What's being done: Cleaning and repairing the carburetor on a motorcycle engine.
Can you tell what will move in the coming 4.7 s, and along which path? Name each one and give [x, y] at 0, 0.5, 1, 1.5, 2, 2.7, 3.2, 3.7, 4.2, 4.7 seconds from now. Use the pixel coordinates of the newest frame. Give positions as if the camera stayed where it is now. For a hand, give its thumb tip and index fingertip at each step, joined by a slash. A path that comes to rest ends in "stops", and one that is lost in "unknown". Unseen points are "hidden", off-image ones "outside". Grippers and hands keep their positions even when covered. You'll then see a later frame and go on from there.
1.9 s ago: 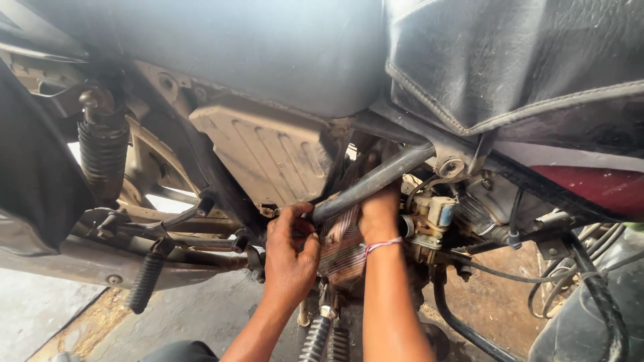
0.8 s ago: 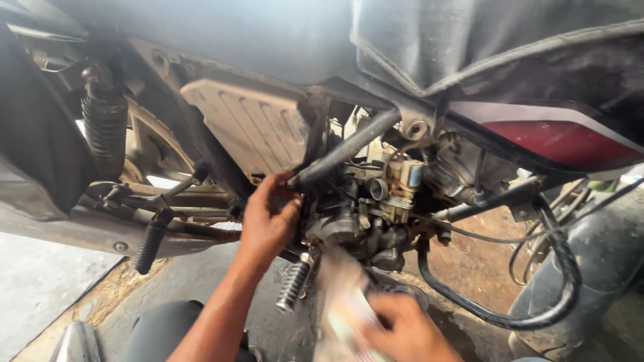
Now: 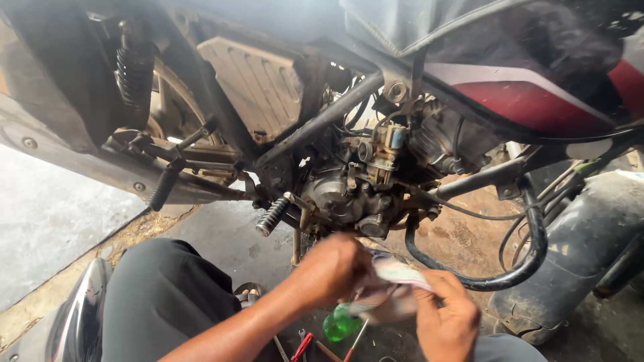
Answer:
striped cloth rag: [387, 289] [334, 179] [356, 187] [343, 191] [332, 290] [328, 272] [324, 236] [310, 243] [302, 259] [302, 259]
metal carburetor with blue label: [384, 153] [384, 153] [389, 151] [391, 147] [389, 153] [378, 151] [378, 151] [378, 151] [372, 145] [364, 149]
left hand: [366, 285]/[370, 276] [347, 164]/[346, 156] [369, 145]/[366, 132] [351, 139]/[351, 141] [339, 247]/[331, 244] [312, 248]/[305, 205] [300, 239]/[296, 228] [303, 271]/[308, 253] [318, 188]/[337, 153] [336, 161]/[341, 148]
right hand: [413, 282]/[414, 272] [401, 178]/[414, 169] [384, 166]/[398, 153] [387, 164]/[395, 152] [387, 180]/[399, 176] [340, 257]/[334, 254] [350, 225]/[344, 215] [323, 255]/[316, 247] [370, 172]/[387, 153] [361, 166]/[369, 159]

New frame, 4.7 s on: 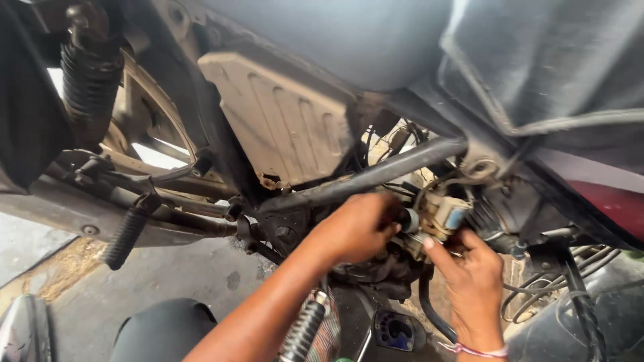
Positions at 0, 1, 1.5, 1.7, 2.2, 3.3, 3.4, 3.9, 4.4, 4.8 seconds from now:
striped cloth rag: [324, 332] [324, 332] [324, 332] [324, 332] [324, 332] [390, 290] [392, 238] [362, 219] [341, 203] [330, 190]
metal carburetor with blue label: [435, 221] [432, 220] [437, 222] [438, 224] [453, 218] stops
left hand: [394, 233]/[394, 208] [444, 183]/[429, 160] [438, 186]/[427, 182] [433, 204]/[420, 189] [385, 260]/[378, 195] [431, 269]/[433, 260] [437, 253]/[437, 245] [459, 207]/[474, 181] [452, 193]/[455, 181] [453, 168]/[449, 156]
right hand: [426, 242]/[433, 230] [421, 240]/[430, 220] [425, 241]/[434, 220] [427, 244]/[436, 224] [357, 324]/[374, 298] [486, 361]/[478, 314] [477, 359]/[472, 327] [536, 358]/[535, 347] [539, 346]/[538, 332] [534, 345]/[532, 330]

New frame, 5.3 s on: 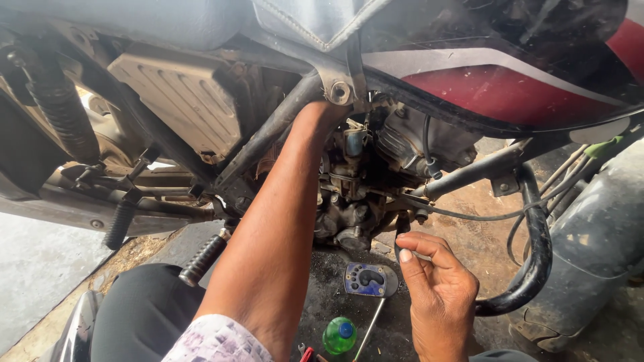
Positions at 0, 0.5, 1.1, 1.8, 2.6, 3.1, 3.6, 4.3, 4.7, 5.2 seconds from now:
striped cloth rag: [268, 166] [265, 160] [266, 160] [279, 212] [253, 329] [283, 329] [305, 338] [334, 350] [309, 361] [311, 327]
left hand: [349, 109]/[351, 102] [346, 107]/[346, 99] [326, 127]/[333, 112] [283, 287]/[278, 283] [233, 313]/[252, 299] [233, 288]/[236, 293] [256, 301]/[271, 301] [283, 323]/[296, 335] [277, 302]/[304, 321] [282, 333]/[276, 282]
right hand: [403, 256]/[400, 243] [395, 257]/[392, 245] [392, 265]/[387, 253] [384, 273]/[380, 259] [283, 334]/[280, 322] [301, 320]/[301, 311] unknown

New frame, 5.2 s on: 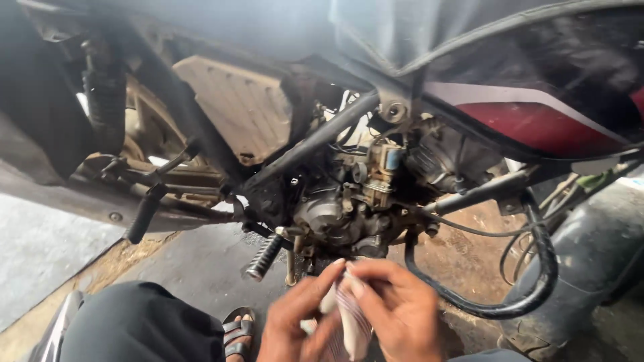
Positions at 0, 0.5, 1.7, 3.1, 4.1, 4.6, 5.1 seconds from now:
striped cloth rag: [344, 317] [357, 128] hidden [349, 191] [277, 314] hidden hidden
metal carburetor with blue label: [382, 173] [382, 173] [382, 173] [382, 173] [382, 173] [365, 155] [369, 150]
left hand: [339, 311]/[337, 265] [352, 154]/[359, 131] [365, 133]/[366, 133] [341, 164]/[342, 155] [326, 189]/[330, 148] [355, 113]/[353, 142] [356, 102]/[358, 108]
right hand: [360, 289]/[355, 271] [379, 268]/[377, 262] [395, 268]/[393, 261] [419, 271]/[414, 261] [328, 307]/[324, 296] unknown

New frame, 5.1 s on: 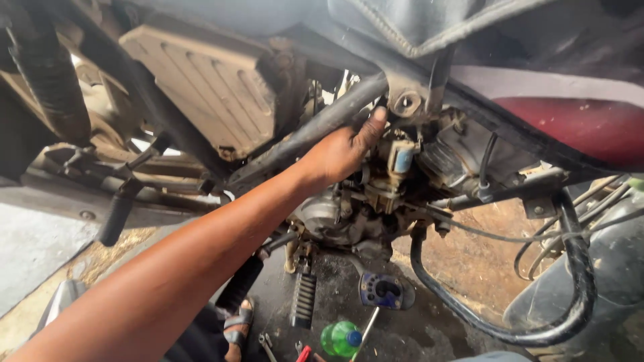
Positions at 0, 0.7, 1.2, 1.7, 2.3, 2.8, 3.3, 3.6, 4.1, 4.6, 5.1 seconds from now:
metal carburetor with blue label: [392, 171] [385, 189] [371, 168] [359, 159] [354, 156] [355, 161] [354, 161] [351, 161] [356, 159] [355, 164] [349, 165]
left hand: [378, 114]/[376, 111] [374, 242]/[348, 212] [337, 217]/[322, 183] [318, 198]/[313, 172] [308, 181]/[319, 170] [318, 192]/[315, 169] [320, 192]/[315, 163] [322, 193]/[316, 164] [312, 193]/[312, 170] [322, 196]/[316, 168] [317, 204]/[311, 171]

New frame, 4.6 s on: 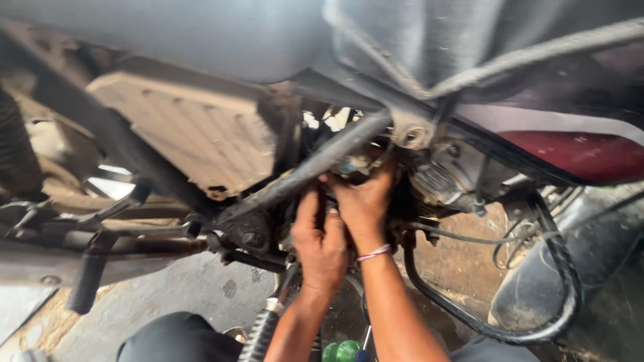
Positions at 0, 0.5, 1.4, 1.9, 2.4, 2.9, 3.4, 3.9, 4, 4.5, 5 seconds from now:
left hand: [331, 206]/[319, 178] [328, 214]/[316, 181] [325, 136]/[363, 133] [310, 162]/[371, 147] [290, 165]/[286, 146] [341, 193]/[318, 150] [354, 188]/[327, 140] [358, 173]/[333, 134] [354, 172]/[332, 135] [350, 180]/[327, 134] [330, 175]/[324, 130]
right hand: [321, 172]/[366, 142] [321, 174]/[354, 144] [325, 181]/[378, 144] [316, 180]/[366, 141] [318, 172]/[365, 150] [339, 169]/[358, 155] [345, 169]/[357, 159] [346, 168]/[357, 157] [345, 168]/[357, 158] [343, 167]/[351, 159] [334, 162]/[346, 159]

